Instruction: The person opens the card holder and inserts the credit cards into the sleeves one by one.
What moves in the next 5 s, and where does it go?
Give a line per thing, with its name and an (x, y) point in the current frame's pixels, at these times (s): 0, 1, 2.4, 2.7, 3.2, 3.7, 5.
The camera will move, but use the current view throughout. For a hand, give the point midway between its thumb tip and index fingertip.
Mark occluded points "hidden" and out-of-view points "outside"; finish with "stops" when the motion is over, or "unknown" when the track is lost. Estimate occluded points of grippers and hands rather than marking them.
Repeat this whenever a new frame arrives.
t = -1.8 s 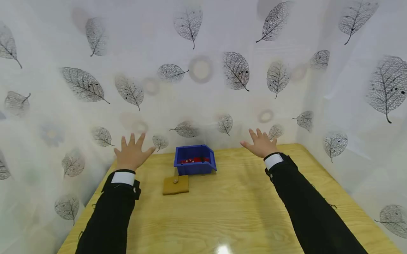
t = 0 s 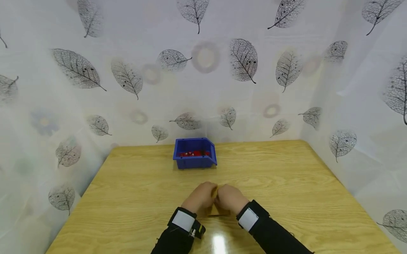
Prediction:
left hand: (215, 196) (219, 201) (220, 201) (220, 201) (223, 202) (218, 196) (199, 188)
right hand: (218, 203) (221, 203) (240, 195) (241, 200) stops

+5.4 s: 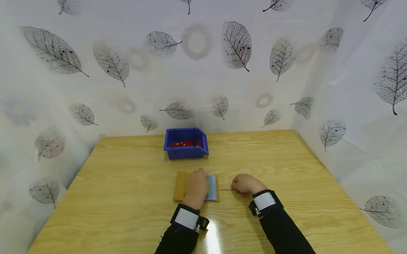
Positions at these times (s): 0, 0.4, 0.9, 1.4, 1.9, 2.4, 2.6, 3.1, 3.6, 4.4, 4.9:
left hand: (198, 179) (179, 186) (199, 181) (209, 182) (208, 181) (193, 181) (183, 185) (179, 188) (205, 178) (214, 181) (213, 182)

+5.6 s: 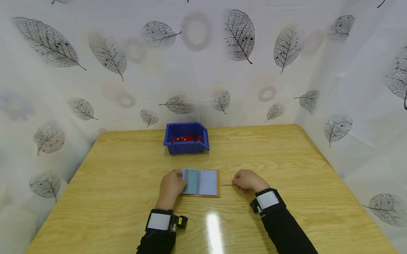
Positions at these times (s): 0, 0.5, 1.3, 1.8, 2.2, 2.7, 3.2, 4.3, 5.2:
left hand: (184, 178) (183, 179) (182, 180) (182, 181) (182, 183) (181, 183) (182, 182) (182, 175) (198, 164)
right hand: (235, 185) (235, 185) (218, 154) (195, 140) (188, 143) (187, 143) (193, 137) (205, 158) (203, 164)

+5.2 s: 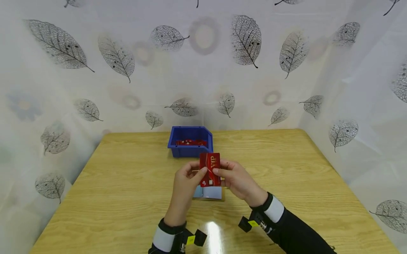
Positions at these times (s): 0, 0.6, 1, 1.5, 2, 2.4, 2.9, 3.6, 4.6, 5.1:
mustard yellow card holder: (205, 193) (204, 188) (206, 187) (207, 186) (208, 186) (206, 186) (205, 187) (206, 187) (213, 191) (211, 190)
red VIP credit card: (210, 169) (195, 176) (197, 182) (198, 182) (203, 184) (208, 185) (215, 185) (215, 185) (207, 189) (203, 190)
left hand: (205, 166) (191, 172) (193, 178) (194, 180) (198, 180) (203, 180) (209, 184) (202, 185) (201, 193) (197, 190)
right hand: (210, 166) (219, 180) (219, 190) (219, 190) (219, 191) (219, 190) (218, 188) (217, 185) (208, 176) (203, 190)

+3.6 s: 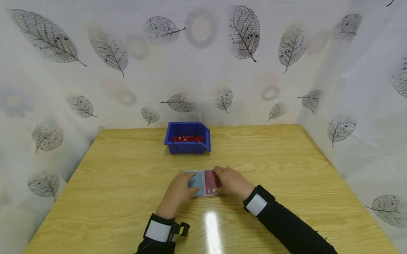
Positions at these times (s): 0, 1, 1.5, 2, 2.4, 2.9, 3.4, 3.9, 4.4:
mustard yellow card holder: (203, 183) (211, 188) stops
blue plastic bin: (188, 138) (188, 138) (188, 138) (188, 138) (188, 138) (185, 140) (189, 142) (196, 145) (199, 147)
red VIP credit card: (212, 182) (204, 186) (200, 187) hidden hidden hidden hidden hidden hidden
left hand: (199, 183) (199, 190) (194, 187) (198, 190) stops
right hand: (214, 182) (205, 174) (200, 187) (196, 152) (192, 139) (189, 141) (194, 147) (198, 147) (200, 148)

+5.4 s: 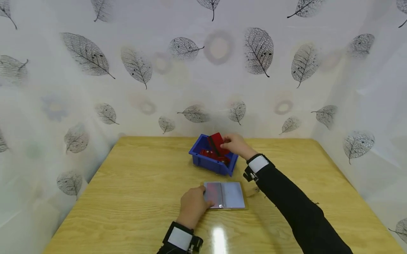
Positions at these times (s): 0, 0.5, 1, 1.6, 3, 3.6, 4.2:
red VIP credit card: (218, 145) (231, 168) (232, 192) (231, 192) (220, 191) (214, 194) (214, 193)
right hand: (221, 145) (235, 170) (236, 193) (235, 192) (224, 192) (221, 195) (220, 197)

